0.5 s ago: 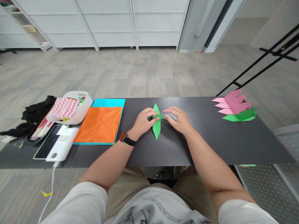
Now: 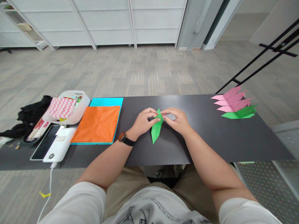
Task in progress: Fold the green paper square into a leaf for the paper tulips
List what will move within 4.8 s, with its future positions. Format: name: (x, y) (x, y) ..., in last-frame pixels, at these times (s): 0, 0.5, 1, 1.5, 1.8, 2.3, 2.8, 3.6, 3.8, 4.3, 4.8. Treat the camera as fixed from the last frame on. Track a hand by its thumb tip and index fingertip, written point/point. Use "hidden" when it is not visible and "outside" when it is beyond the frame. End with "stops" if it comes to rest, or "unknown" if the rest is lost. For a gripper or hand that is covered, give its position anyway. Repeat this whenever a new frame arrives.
right hand: (163, 116)/(160, 115) (164, 117)/(163, 111) (164, 118)/(165, 114) (166, 118)/(166, 118) (164, 118)/(163, 119) (164, 117)/(163, 118) (163, 119)/(163, 119) (161, 119)/(161, 117) (160, 120)/(161, 120) stops

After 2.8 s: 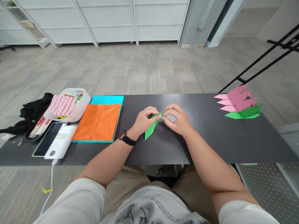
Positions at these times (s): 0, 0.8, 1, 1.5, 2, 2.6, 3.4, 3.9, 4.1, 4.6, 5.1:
green folded paper leaf: (153, 124) (157, 123) (158, 123) (159, 120) (160, 122) (160, 119) (161, 119) (162, 118) (168, 121) (221, 138) (256, 128)
left hand: (162, 117)/(159, 117) (161, 115)/(159, 117) (161, 115)/(159, 116) (161, 116)/(160, 117) (163, 119)/(162, 115) (157, 117)/(156, 116) (161, 125)/(160, 111) (157, 118)/(158, 109) (155, 115)/(157, 109) stops
right hand: (164, 118)/(164, 118) (162, 118)/(161, 116) (161, 119)/(161, 119) (160, 119)/(160, 118) (161, 119)/(160, 119) (163, 117)/(163, 117) (163, 120)/(163, 117) (164, 119)/(167, 119) (171, 121)/(172, 122) (226, 140)/(224, 139) (262, 133)/(259, 135)

